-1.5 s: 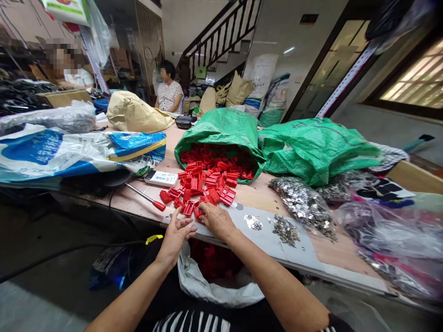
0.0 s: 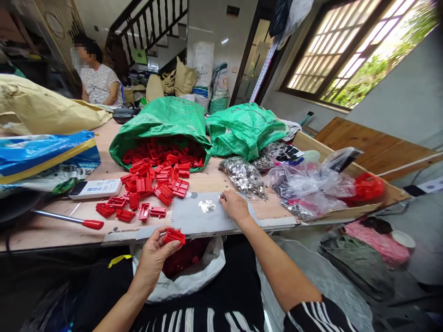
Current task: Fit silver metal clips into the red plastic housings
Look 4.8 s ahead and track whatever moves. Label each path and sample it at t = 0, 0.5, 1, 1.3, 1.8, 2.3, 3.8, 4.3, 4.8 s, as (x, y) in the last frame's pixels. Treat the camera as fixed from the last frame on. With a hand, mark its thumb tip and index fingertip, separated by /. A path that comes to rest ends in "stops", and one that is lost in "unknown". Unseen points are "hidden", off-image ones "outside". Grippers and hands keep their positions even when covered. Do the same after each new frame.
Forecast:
small silver metal clip: hidden hidden (195, 220) (187, 230) (185, 230) (190, 225) hidden hidden hidden
left hand: (180, 240)/(173, 229) (182, 238)/(175, 226) (181, 235)/(173, 223) (183, 240)/(178, 225) (183, 242)/(179, 227) stops
right hand: (222, 199)/(221, 199) (222, 199)/(222, 199) (199, 219)/(198, 220) (187, 232)/(185, 233) (188, 233)/(184, 235) (188, 235)/(193, 233) (203, 201)/(202, 201) (205, 202)/(203, 202) (210, 200)/(208, 199)

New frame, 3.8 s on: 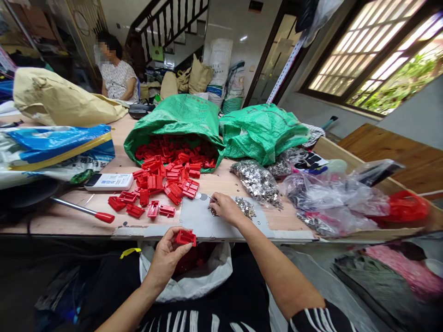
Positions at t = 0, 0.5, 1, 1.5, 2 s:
red plastic housing: (186, 238) (186, 239) (188, 239) (187, 228) (189, 228)
small silver metal clip: hidden hidden hidden (206, 225) (201, 233)
left hand: (192, 242)/(187, 231) (193, 245)/(188, 233) (194, 243)/(189, 232) (189, 230)/(186, 212) (191, 234)/(191, 215)
right hand: (213, 204)/(211, 204) (215, 206)/(212, 205) (221, 203)/(218, 203) (202, 227)/(199, 228) (198, 240)/(195, 237)

